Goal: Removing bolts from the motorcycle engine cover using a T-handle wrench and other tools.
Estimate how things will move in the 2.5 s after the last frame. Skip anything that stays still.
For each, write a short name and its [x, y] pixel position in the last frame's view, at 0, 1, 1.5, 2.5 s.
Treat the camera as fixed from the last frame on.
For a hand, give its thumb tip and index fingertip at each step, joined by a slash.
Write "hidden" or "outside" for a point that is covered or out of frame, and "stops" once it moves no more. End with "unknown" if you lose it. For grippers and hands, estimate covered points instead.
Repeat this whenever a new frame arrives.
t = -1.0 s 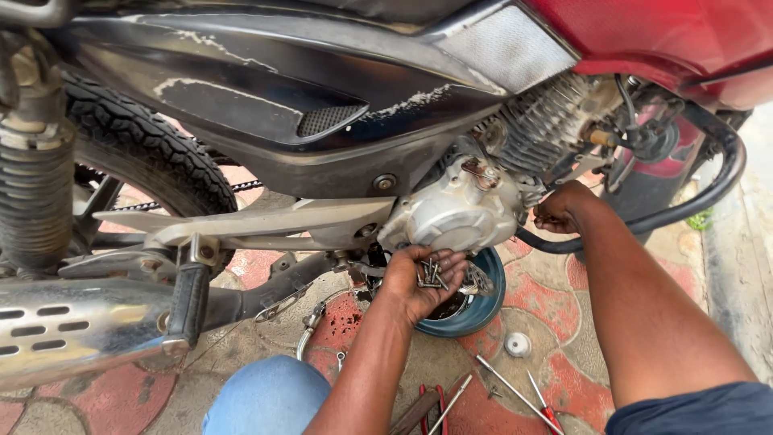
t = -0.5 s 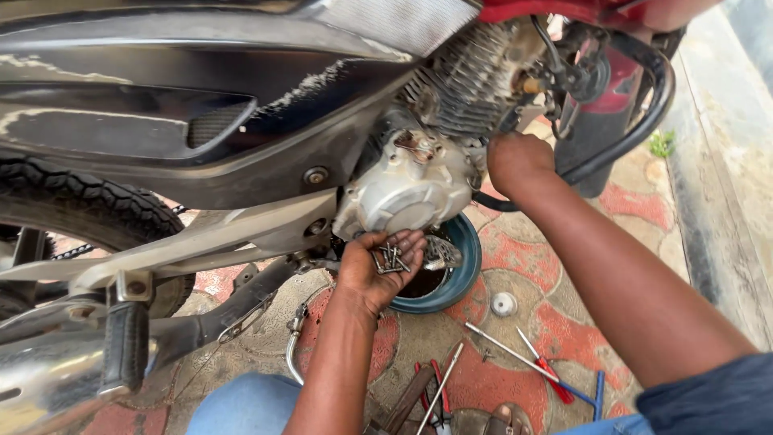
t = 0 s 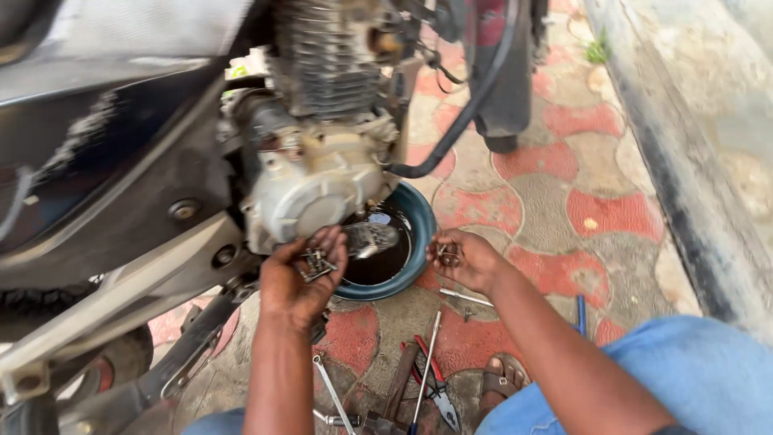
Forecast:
few small dark bolts: [448, 251] [391, 202] [421, 211] [470, 226]
right hand: [441, 238]/[436, 240] [383, 199]/[383, 191] [493, 233]/[499, 234] [466, 234]/[464, 228]

